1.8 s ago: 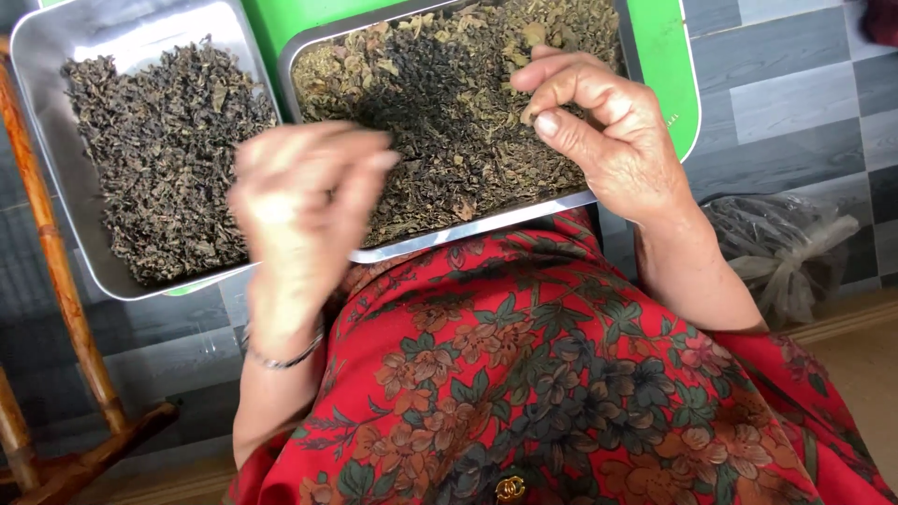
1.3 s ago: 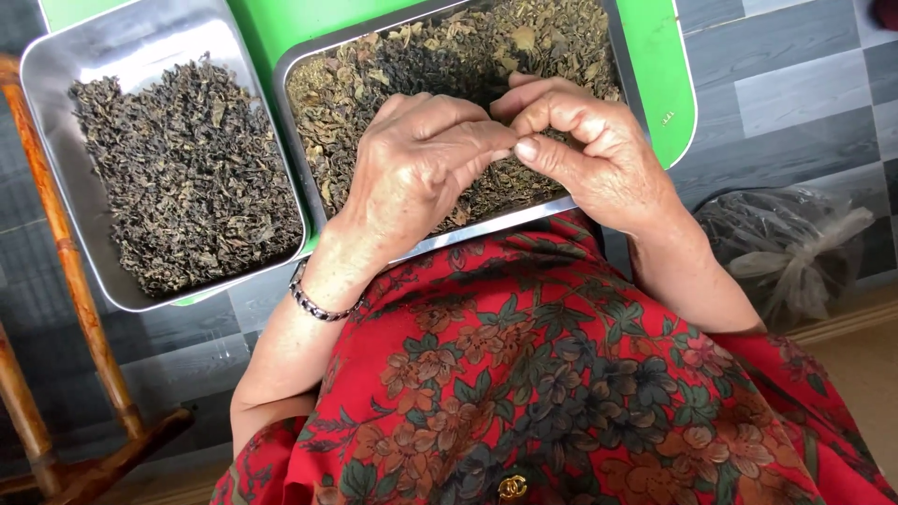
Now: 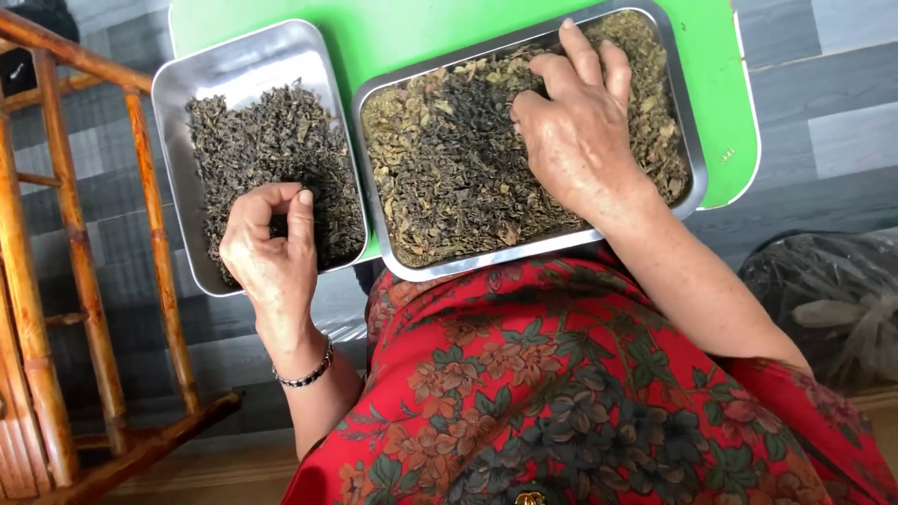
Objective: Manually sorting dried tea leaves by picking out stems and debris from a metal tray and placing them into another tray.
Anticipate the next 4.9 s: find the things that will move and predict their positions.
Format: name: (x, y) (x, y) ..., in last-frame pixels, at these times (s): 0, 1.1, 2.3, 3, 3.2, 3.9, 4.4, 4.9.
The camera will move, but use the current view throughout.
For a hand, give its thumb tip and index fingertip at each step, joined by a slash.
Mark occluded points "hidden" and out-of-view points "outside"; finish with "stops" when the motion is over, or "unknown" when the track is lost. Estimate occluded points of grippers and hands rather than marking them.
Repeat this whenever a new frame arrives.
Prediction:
left hand: (299, 191)/(295, 193) (311, 192)/(306, 191) (373, 194)/(371, 185) (314, 205)/(324, 199) (317, 204)/(325, 196) (326, 198)/(329, 191) stops
right hand: (538, 121)/(535, 131) (526, 138)/(529, 131) (568, 177)/(567, 146) (560, 185)/(558, 164) (570, 174)/(568, 168) (579, 160)/(589, 158) (573, 197)/(574, 162) (586, 167)/(589, 159)

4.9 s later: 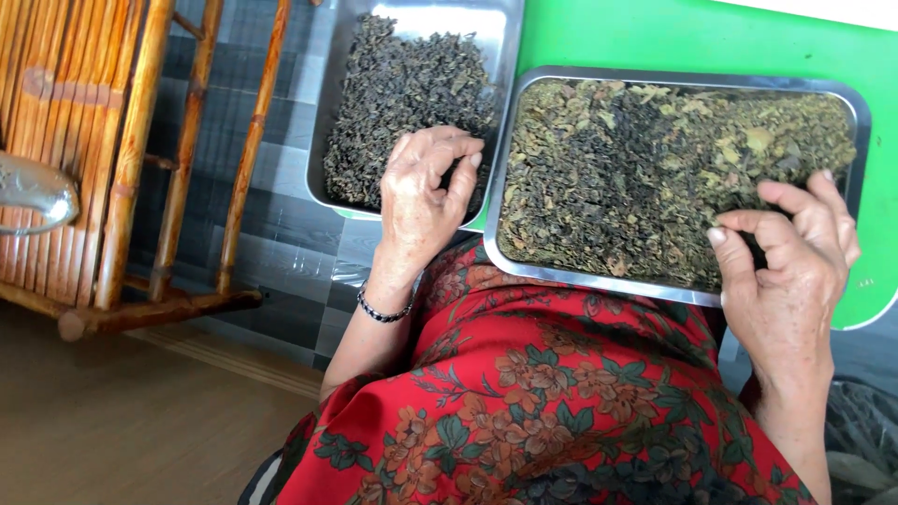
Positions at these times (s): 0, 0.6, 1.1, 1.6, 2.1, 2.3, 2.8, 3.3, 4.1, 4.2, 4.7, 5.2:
dark curled tea leaf with stem: hidden hidden hidden (776, 240) (776, 240) (776, 240) (752, 238) (736, 233) (745, 238) (745, 238) (739, 237) hidden
left hand: (470, 154)/(479, 147) (483, 145)/(488, 145) (489, 143)/(488, 146) (696, 208)/(693, 204) (701, 224)/(717, 224) (710, 225)/(717, 227) (721, 243)/(737, 225) (719, 240)/(729, 223) (721, 232)/(742, 225) (719, 231)/(744, 223) (713, 240)/(743, 219) (728, 249)/(741, 240)
right hand: (717, 228)/(725, 222) (763, 222)/(752, 217) (753, 225)/(760, 219) (735, 253)/(752, 235) (749, 253)/(774, 219) (753, 251)/(777, 218) (759, 241)/(768, 228) (722, 246)/(718, 238) (738, 247)/(710, 240) (740, 249)/(710, 244) (737, 249)/(709, 248) (724, 250)/(704, 238)

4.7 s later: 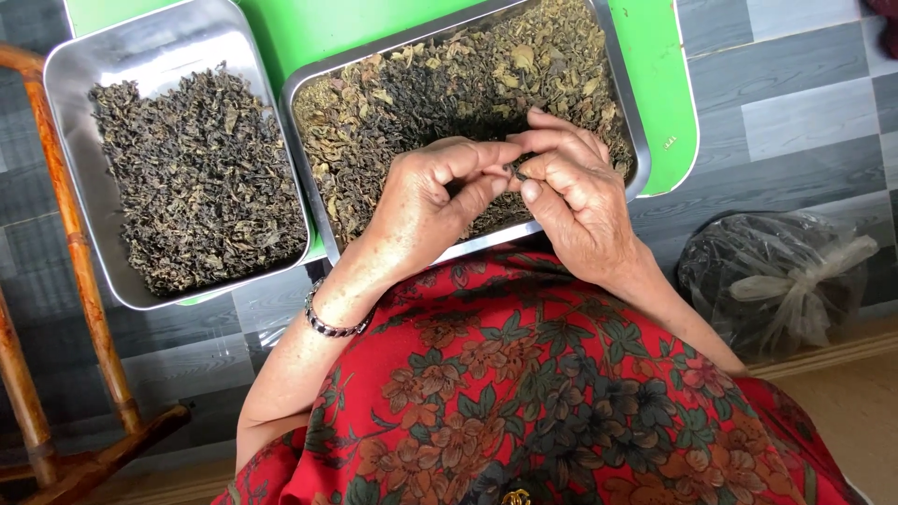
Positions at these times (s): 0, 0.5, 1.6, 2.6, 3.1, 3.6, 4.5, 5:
left hand: (507, 180)/(520, 151) (516, 186)/(519, 173) (183, 191)/(171, 197) (199, 189)/(189, 189) (199, 187)/(191, 187) (199, 203)/(191, 196) (207, 205)/(199, 197) (207, 207)/(202, 199)
right hand: (527, 181)/(513, 186) (521, 185)/(507, 179) (524, 172)/(521, 181) (512, 159)/(517, 168) (501, 124)/(508, 131) (494, 139)/(485, 123) (515, 163)/(507, 160) (515, 167)/(516, 162)

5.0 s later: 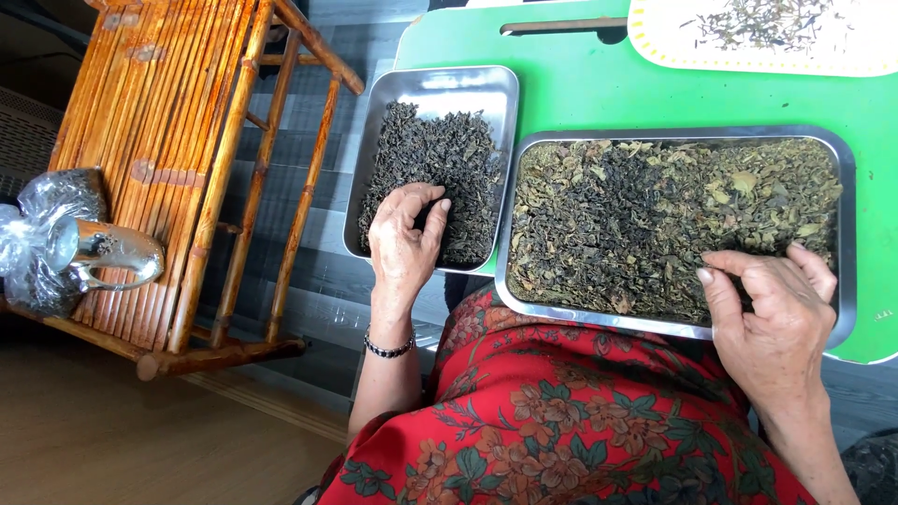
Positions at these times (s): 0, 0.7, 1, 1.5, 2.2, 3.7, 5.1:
left hand: (443, 201)/(441, 194) (462, 190)/(462, 186) (637, 248)/(643, 240) (690, 205)/(685, 207) (711, 212)/(730, 214) (441, 174)/(441, 174) (700, 178)/(697, 190)
right hand: (707, 268)/(710, 263) (737, 254)/(732, 246) (737, 259)/(760, 244) (732, 274)/(760, 258) (734, 277)/(758, 260) (725, 266)/(740, 256) (725, 270)/(737, 261)

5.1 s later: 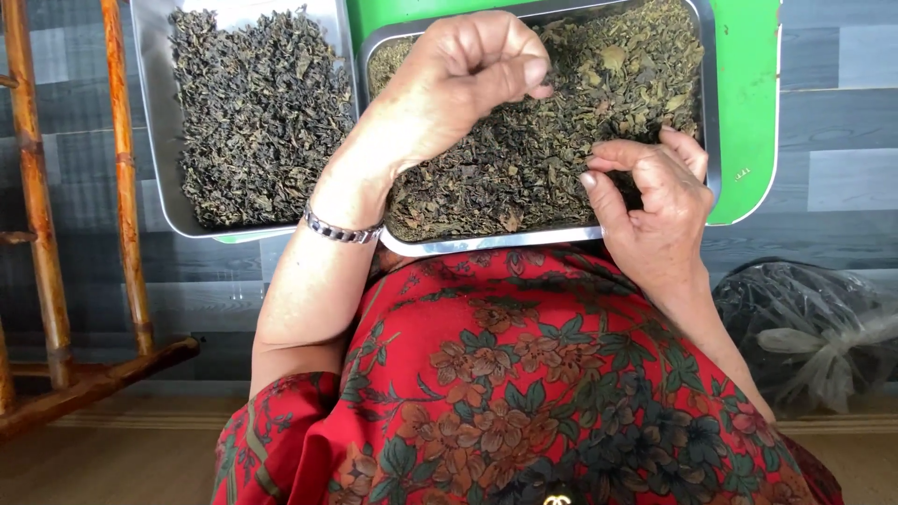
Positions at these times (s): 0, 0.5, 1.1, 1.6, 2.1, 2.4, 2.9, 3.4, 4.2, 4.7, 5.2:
left hand: (543, 66)/(543, 81) (527, 67)/(523, 71) (539, 119)/(519, 81) (554, 65)/(534, 84) (538, 117)/(512, 88) (563, 84)/(535, 102) (468, 80)/(468, 88) (521, 109)/(519, 112) (580, 81)/(586, 98) (587, 76)/(580, 88) (245, 48)/(246, 90)

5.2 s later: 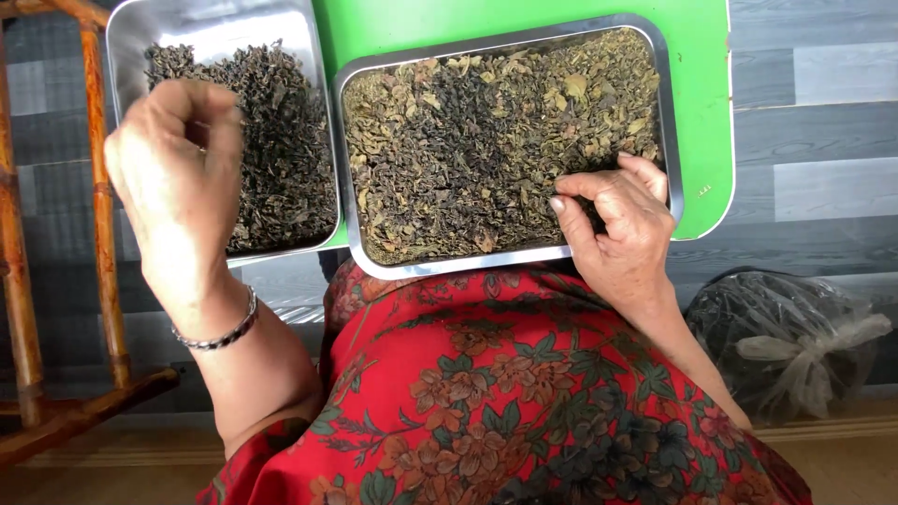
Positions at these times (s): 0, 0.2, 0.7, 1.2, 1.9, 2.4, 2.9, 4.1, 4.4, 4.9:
left hand: (219, 83)/(220, 123) (336, 94)/(355, 85) (489, 114)/(505, 108) (492, 103)/(507, 92) (514, 160)/(507, 143) (518, 172)/(504, 146) (512, 168)/(507, 157) (529, 145)/(536, 144) (537, 166)/(545, 162) (540, 173)/(549, 165)
right hand: (557, 193)/(564, 189) (556, 193)/(563, 190) (560, 197)/(564, 196) (557, 201)/(561, 199) (553, 207)/(554, 203) (553, 204)/(557, 200) (554, 211)/(555, 201) stops

